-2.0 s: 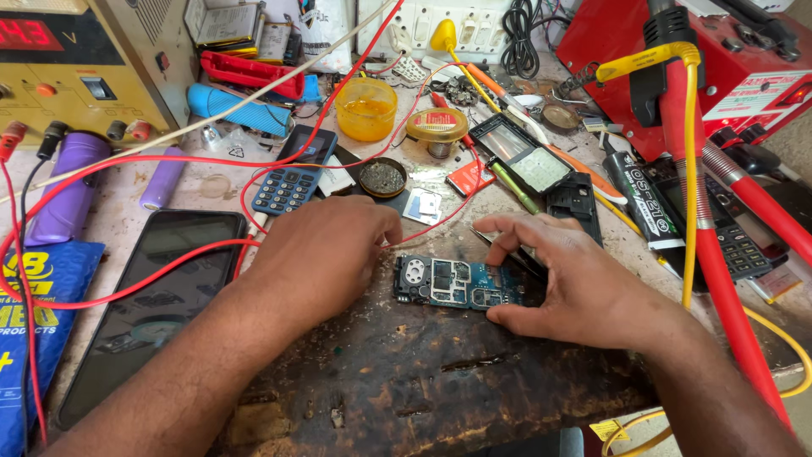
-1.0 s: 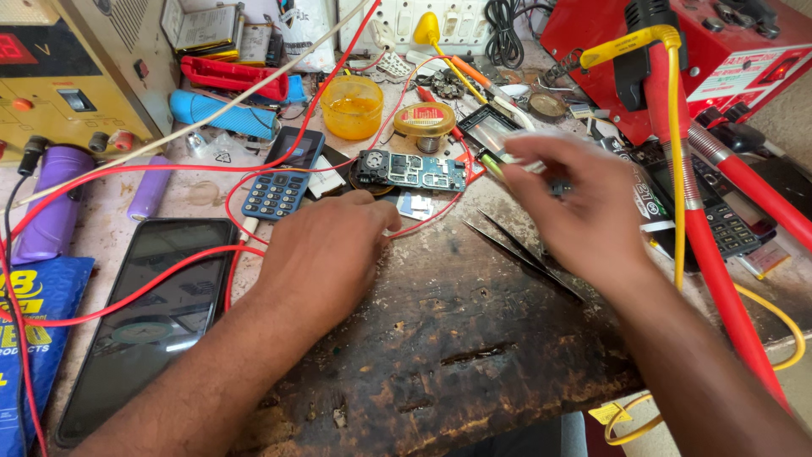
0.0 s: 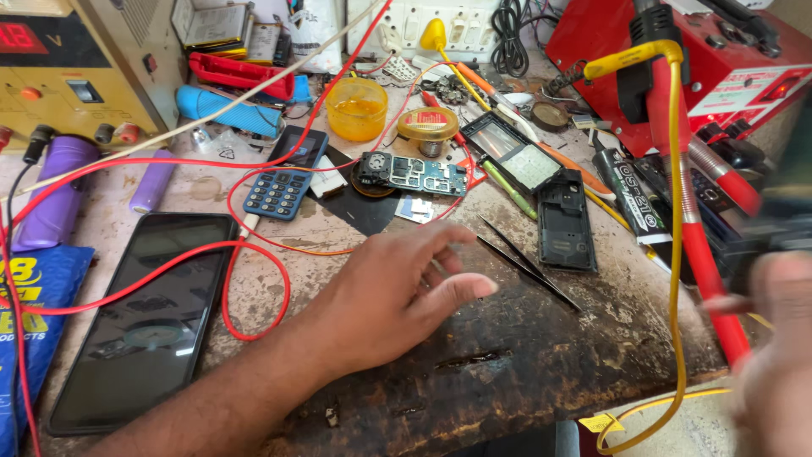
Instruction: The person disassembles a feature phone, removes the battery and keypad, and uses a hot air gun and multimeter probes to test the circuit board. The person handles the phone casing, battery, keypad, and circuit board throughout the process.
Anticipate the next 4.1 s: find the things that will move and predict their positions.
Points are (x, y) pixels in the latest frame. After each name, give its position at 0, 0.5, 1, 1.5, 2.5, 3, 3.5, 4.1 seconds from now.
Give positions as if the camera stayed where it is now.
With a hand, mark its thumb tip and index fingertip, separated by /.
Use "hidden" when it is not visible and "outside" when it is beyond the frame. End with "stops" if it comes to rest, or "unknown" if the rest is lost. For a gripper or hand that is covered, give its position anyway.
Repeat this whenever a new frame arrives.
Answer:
black Jio feature phone: (777, 216) (435, 257) (439, 266) (436, 267) (439, 267) (440, 265) (437, 261) (444, 257)
phone front casing with keypad: (511, 151) (509, 148) (502, 219) (504, 225) (521, 186) (521, 145) stops
black phone rear housing: (565, 221) (565, 221) (565, 221) (576, 208) (527, 175) (525, 130) stops
black metal tweezers: (528, 265) (528, 265) (528, 265) (528, 265) (528, 265) (528, 265) (547, 239) hidden
light green precision screwdriver: (510, 189) (510, 189) (510, 189) (510, 189) (510, 189) (510, 189) (510, 189) (510, 172)
left hand: (476, 291)/(460, 250) (444, 227)/(445, 213) (451, 237)/(446, 219) (449, 239)/(445, 219) (454, 238)/(445, 222) (454, 237)/(442, 218) (450, 234)/(439, 216) (443, 244)/(439, 205)
right hand: (749, 268)/(809, 236) (502, 179)/(539, 128) (486, 249)/(531, 192) (565, 229)/(594, 202) (517, 215)/(550, 179) (534, 153)/(546, 104) (550, 251)/(552, 242) (518, 194)/(532, 186)

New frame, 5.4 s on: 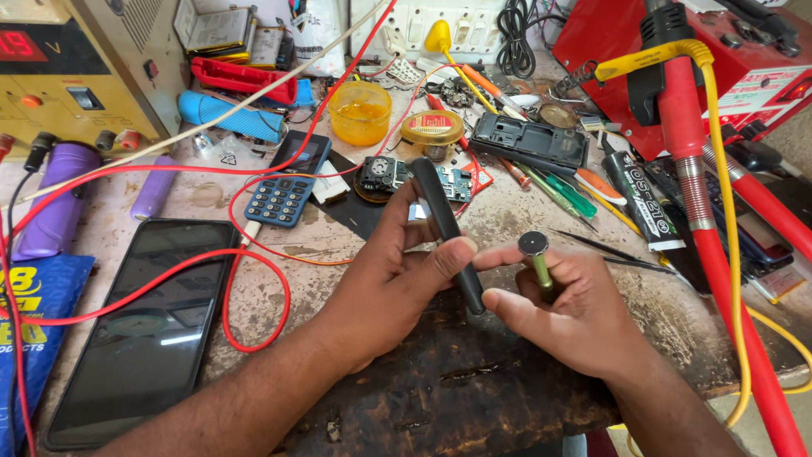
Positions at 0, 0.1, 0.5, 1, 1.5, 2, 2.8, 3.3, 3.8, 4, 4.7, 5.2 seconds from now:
black Jio feature phone: (448, 236) (448, 237) (458, 236) (455, 242) (471, 257) (475, 257) (459, 237) (488, 269) (450, 238) (429, 235) (438, 248) (443, 252)
light green precision screwdriver: (539, 264) (537, 263) (511, 311) (521, 310) (580, 246) (545, 234) (572, 231) (532, 218) (532, 265) (623, 220) (513, 262) (580, 210)
black phone back cover: (457, 236) (456, 237) (467, 235) (468, 242) (489, 255) (498, 254) (529, 250) stops
black phone battery: hidden hidden hidden hidden hidden hidden (456, 248) (457, 264) (459, 282) (544, 245) (515, 279) (535, 261)
black phone inner frame: hidden hidden hidden hidden hidden hidden (464, 201) (461, 204) (457, 207) (432, 195) (446, 205) (451, 212)
left hand: (459, 244)/(428, 182) (464, 251)/(427, 182) (489, 288)/(441, 178) (480, 278)/(451, 190) (496, 315)/(462, 186) (504, 317)/(466, 194) (466, 258)/(481, 209) (495, 287)/(502, 232) (417, 215)/(474, 228) (389, 198)/(453, 216) (395, 202)/(464, 223) (408, 205)/(470, 234)
right hand: (495, 302)/(480, 271) (492, 303)/(481, 274) (486, 313)/(477, 236) (494, 295)/(480, 243) (507, 252)/(500, 190) (528, 245)/(489, 184) (512, 237)/(510, 204) (518, 269)/(502, 218) (512, 285)/(495, 248) (573, 230)/(565, 216) (480, 290)/(502, 245) (600, 224)/(592, 199)

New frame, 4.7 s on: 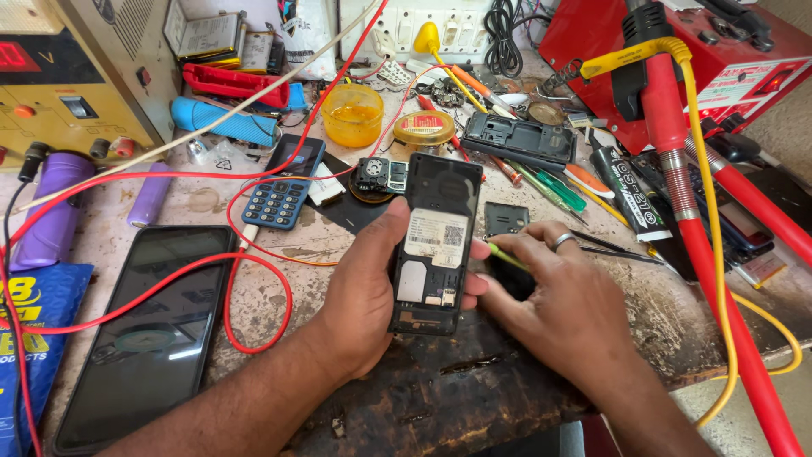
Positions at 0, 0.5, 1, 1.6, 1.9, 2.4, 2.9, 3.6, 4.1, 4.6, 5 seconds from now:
black Jio feature phone: (435, 245) (440, 249) (435, 254) (452, 253) (453, 254) (451, 250) (456, 248) (468, 249) (462, 248) (458, 249) (451, 252)
black metal tweezers: (609, 249) (609, 249) (609, 249) (582, 247) (588, 236) (590, 273) (652, 246) hidden hidden hidden hidden
light green precision screwdriver: (509, 258) (577, 206) (551, 200) (572, 204) stops
black phone battery: (511, 275) (534, 259) stops
black phone inner frame: (441, 203) (447, 210) (435, 213) (444, 217) (445, 217) (437, 230) (442, 230) (453, 234) (447, 232) (444, 231) (437, 235)
left hand: (391, 201)/(460, 221) (405, 204)/(466, 231) (426, 238)/(449, 204) (462, 257)/(464, 221) (463, 262)/(464, 225) (469, 264)/(461, 229) (470, 257)/(475, 217) (482, 258)/(482, 222) (474, 256)/(475, 222) (471, 257)/(468, 237) (465, 261)/(459, 243)
right hand: (477, 287)/(498, 242) (593, 218)/(585, 194) (582, 229)/(578, 213) (599, 257)/(595, 244) (598, 252)/(588, 224) (594, 227)/(561, 212) (591, 249)/(563, 239) (581, 321)/(563, 300) (595, 336)/(574, 315) (653, 332)/(626, 312) (685, 332)/(654, 314)

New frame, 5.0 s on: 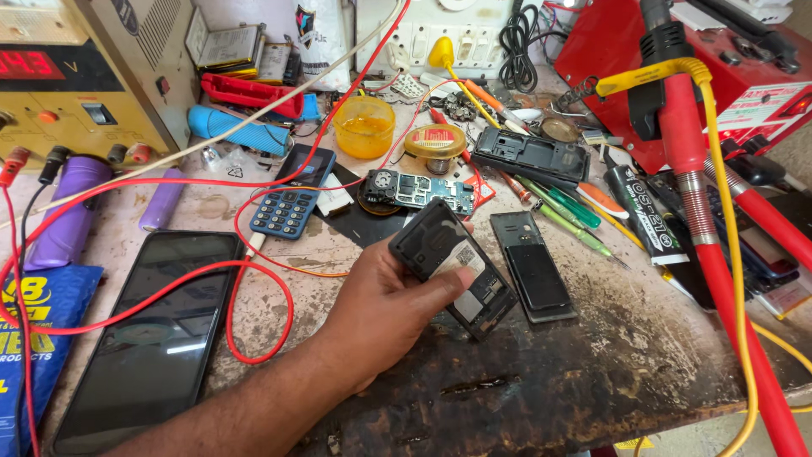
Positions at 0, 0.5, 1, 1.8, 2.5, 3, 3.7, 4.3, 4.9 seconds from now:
black Jio feature phone: (454, 268) (456, 270) (451, 263) (455, 265) (463, 267) (476, 278) (484, 290) (452, 260) (436, 253)
black metal tweezers: hidden hidden (625, 247) (597, 325) (614, 241) (618, 299) (606, 235) (644, 268) (647, 312)
black phone inner frame: (440, 250) (442, 252) (437, 246) (442, 249) (450, 251) (462, 261) (472, 271) (436, 241) (418, 244)
left hand: (468, 277)/(462, 259) (470, 276)/(463, 253) (468, 273)/(473, 256) (470, 284)/(472, 270) (480, 297)/(482, 271) (492, 306)/(491, 266) (497, 321)/(510, 252) (466, 258)/(462, 200) (475, 284)/(474, 224)
right hand: (691, 358)/(660, 338) (689, 340)/(660, 326) (614, 229)/(595, 216) (519, 288)/(548, 276) (544, 248)/(567, 234) (530, 273)/(565, 258) (564, 241)/(570, 224) (573, 262)/(593, 240) (553, 279)/(586, 261)

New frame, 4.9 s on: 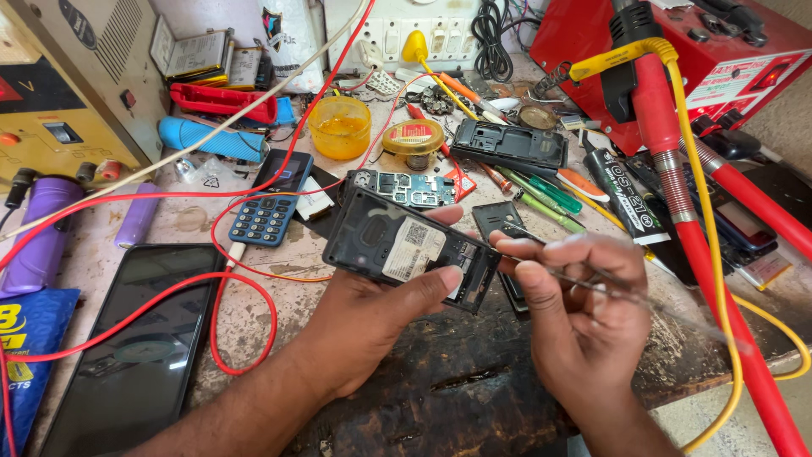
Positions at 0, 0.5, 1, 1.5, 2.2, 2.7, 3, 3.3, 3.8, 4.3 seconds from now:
black Jio feature phone: (412, 250) (417, 250) (419, 265) (402, 235) (409, 242) (417, 260) (419, 264) (404, 272) (428, 326) (425, 335)
black metal tweezers: (622, 294) (633, 281) (570, 232) (651, 258) (660, 306) (625, 227) (564, 234) (641, 229) (584, 230) (597, 269)
black phone inner frame: (393, 242) (403, 243) (421, 253) (402, 224) (403, 231) (423, 249) (434, 248) (419, 257) (452, 319) (452, 323)
left hand: (452, 278)/(449, 219) (457, 291)/(461, 222) (453, 306)/(466, 236) (438, 257)/(440, 205) (447, 271)/(449, 245) (463, 303)/(465, 246) (460, 318)/(464, 218) (377, 207)/(438, 244) (426, 258)/(494, 277) (431, 270)/(500, 310)
right hand: (530, 268)/(560, 248) (535, 265)/(561, 247) (541, 251)/(537, 230) (562, 256)/(588, 228) (556, 266)/(595, 256) (565, 243)/(578, 221) (556, 245)/(545, 227) (595, 238)/(593, 216) (497, 250)/(511, 219) (507, 278)/(515, 262)

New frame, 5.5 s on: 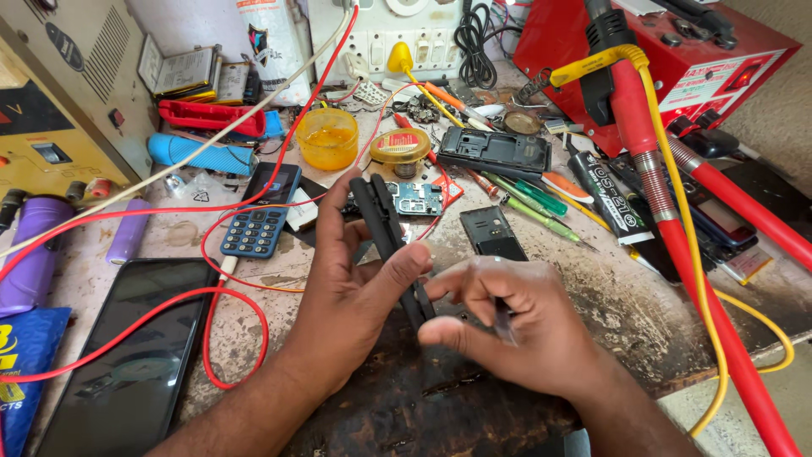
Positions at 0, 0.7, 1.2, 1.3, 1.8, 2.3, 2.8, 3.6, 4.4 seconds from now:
black Jio feature phone: (391, 251) (385, 258) (389, 257) (387, 259) (392, 267) (354, 249) (356, 252) (347, 247) (352, 243)
black metal tweezers: (504, 320) (506, 299) (515, 256) (525, 252) (530, 281) (537, 322) (531, 338) (503, 369) (541, 356)
black phone back cover: (492, 235) (492, 235) (474, 223) (479, 221) (504, 257) stops
black phone inner frame: (401, 246) (514, 233) (509, 230) (513, 230) (513, 248) stops
left hand: (418, 251)/(357, 171) (379, 231)/(372, 185) (351, 224)/(379, 181) (352, 222)/(380, 181) (348, 223)/(404, 192) (293, 221)/(353, 178) (300, 234)/(332, 162) (292, 230)/(354, 202) (312, 216)/(360, 206)
right hand: (438, 333)/(505, 318) (501, 304)/(532, 298) (498, 271)/(545, 261) (511, 264)/(556, 255) (490, 279)/(496, 257) (496, 301)/(468, 317) (455, 325)/(461, 328) (426, 355)/(434, 344) (474, 332)/(468, 330)

